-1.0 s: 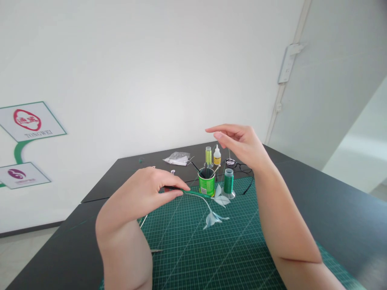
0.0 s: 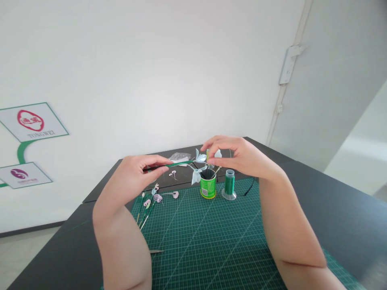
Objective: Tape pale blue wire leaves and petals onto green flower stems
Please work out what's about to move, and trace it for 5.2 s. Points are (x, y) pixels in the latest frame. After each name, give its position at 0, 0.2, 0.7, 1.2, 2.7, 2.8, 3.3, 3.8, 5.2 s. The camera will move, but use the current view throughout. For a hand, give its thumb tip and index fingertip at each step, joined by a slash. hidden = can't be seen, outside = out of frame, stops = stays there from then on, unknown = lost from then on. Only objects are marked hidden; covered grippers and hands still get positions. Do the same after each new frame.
green stem with pale blue flowers: (183, 163) (178, 151) (194, 138) (192, 133) (204, 169) (207, 174) (208, 181) (208, 182) (199, 146)
left hand: (170, 167)/(173, 167) (165, 161)/(166, 158) (179, 153)/(184, 146) (178, 148)/(183, 141) (190, 172)/(192, 180) (191, 176)/(194, 183) (192, 181)/(196, 188) (192, 183)/(194, 191) (178, 158)/(180, 152)
right hand: (206, 161)/(212, 164) (209, 154)/(215, 158) (189, 160)/(180, 145) (182, 157)/(180, 150) (209, 154)/(195, 158) (211, 152)/(195, 152) (217, 143)/(202, 143) (220, 148)/(205, 148) (197, 159)/(188, 161)

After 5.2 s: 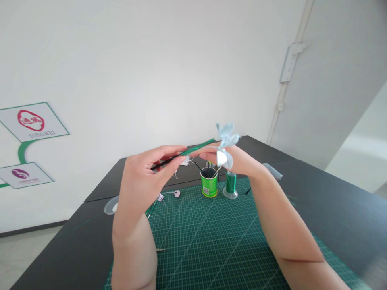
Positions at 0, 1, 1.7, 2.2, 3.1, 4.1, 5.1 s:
green stem with pale blue flowers: (201, 145) (196, 146) (211, 177) (210, 180) (174, 151) (191, 228) (184, 228)
left hand: (181, 158)/(182, 151) (183, 156)/(185, 154) (195, 176)/(200, 179) (188, 180)/(198, 177) (161, 161)/(162, 157) (177, 237)/(182, 232) (181, 238)/(183, 239)
right hand: (199, 158)/(189, 160) (216, 208)/(199, 220) (222, 145)/(206, 142) (206, 141)/(194, 141) (213, 145)/(209, 148) (222, 235)/(217, 238) (208, 264)/(197, 257)

